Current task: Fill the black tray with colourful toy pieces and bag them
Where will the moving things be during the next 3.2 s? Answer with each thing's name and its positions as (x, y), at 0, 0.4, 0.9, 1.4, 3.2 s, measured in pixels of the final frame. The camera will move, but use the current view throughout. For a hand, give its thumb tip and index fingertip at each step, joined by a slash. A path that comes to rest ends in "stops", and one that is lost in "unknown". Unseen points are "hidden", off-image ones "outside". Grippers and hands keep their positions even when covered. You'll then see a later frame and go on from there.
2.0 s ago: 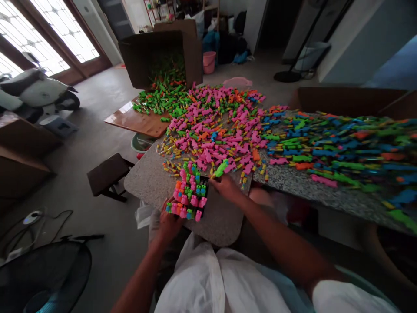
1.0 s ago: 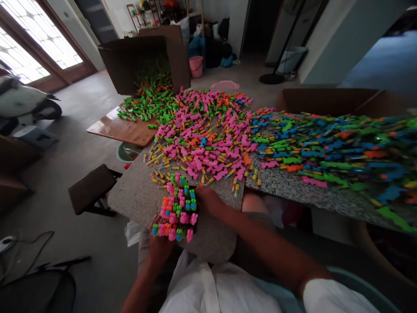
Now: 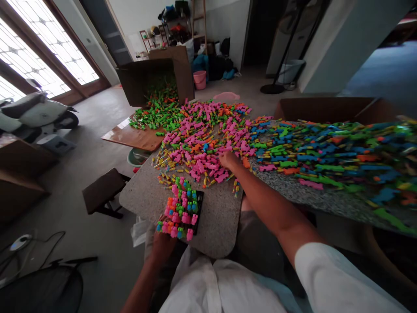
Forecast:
black tray of toy pieces: (182, 213) (181, 216) (177, 221) (178, 220) (179, 216)
pink toy piece: (222, 152) (203, 171) (195, 176) (197, 181) hidden
left hand: (174, 228)/(180, 220) (172, 230)/(179, 225) (170, 237)/(174, 233) (172, 235)/(175, 234) (173, 232)/(177, 226)
right hand: (221, 156)/(219, 158) (207, 181)/(208, 177) (196, 185)/(197, 184) (194, 191)/(194, 193) (200, 201)/(201, 205)

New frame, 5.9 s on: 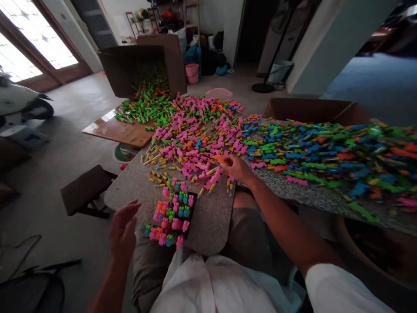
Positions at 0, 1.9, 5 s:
orange toy piece: (222, 161) (152, 211) (154, 211)
left hand: (137, 217)/(135, 208) (153, 214)/(152, 207) (164, 236)/(168, 231)

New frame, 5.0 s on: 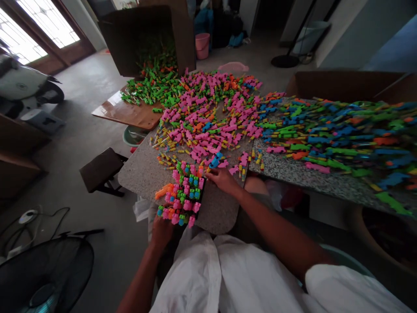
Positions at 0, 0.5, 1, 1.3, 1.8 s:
blue toy piece: (215, 161) (207, 173) (205, 174) (203, 173) (202, 171)
right hand: (205, 175)/(207, 178) (201, 179)/(201, 177) (200, 179)/(201, 179) (200, 179)/(201, 179) (200, 180)/(196, 179)

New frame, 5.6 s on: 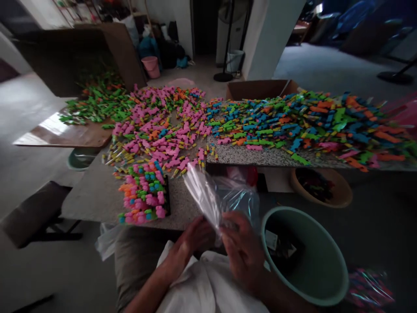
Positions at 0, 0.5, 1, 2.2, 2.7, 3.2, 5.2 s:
clear plastic bag: (207, 198) (202, 217) (207, 229) outside hidden outside (129, 210)
left hand: (185, 243)/(203, 227) (187, 214)/(189, 211) (142, 245)/(170, 238) unknown
right hand: (228, 238)/(220, 230) (231, 244)/(231, 221) (235, 213)/(235, 214) unknown

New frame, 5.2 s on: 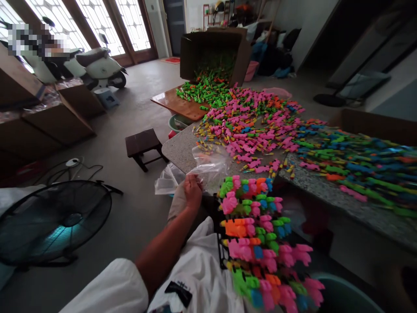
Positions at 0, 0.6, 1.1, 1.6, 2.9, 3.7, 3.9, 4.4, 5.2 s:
black tray of toy pieces: hidden (225, 205) (237, 178) stops
clear plastic bag: (208, 168) (223, 165) (236, 162) (242, 147) (239, 144) (231, 143) (231, 147) (228, 148) (226, 150)

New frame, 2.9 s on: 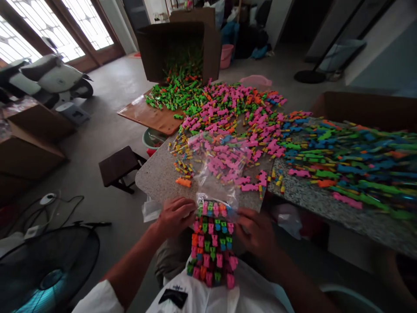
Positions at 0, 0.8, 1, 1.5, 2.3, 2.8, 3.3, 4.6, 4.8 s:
clear plastic bag: (217, 174) (208, 171) (210, 174) (209, 169) (207, 174) (209, 174) (216, 176) (217, 186) (217, 187)
left hand: (194, 211)/(197, 211) (189, 221)/(192, 220) (190, 218)/(192, 216) (195, 207)/(197, 207) (192, 225)/(194, 223) (193, 212)/(194, 212) (197, 228)/(201, 227) (199, 251)/(203, 252) (197, 258)/(200, 260)
right hand: (237, 224)/(232, 223) (234, 225)/(231, 227) (232, 218)/(229, 217) (227, 210)/(222, 209) (228, 224)/(227, 231) (231, 210)/(228, 213) (239, 231)/(235, 231) (249, 255)/(247, 258) (250, 263)/(250, 267)

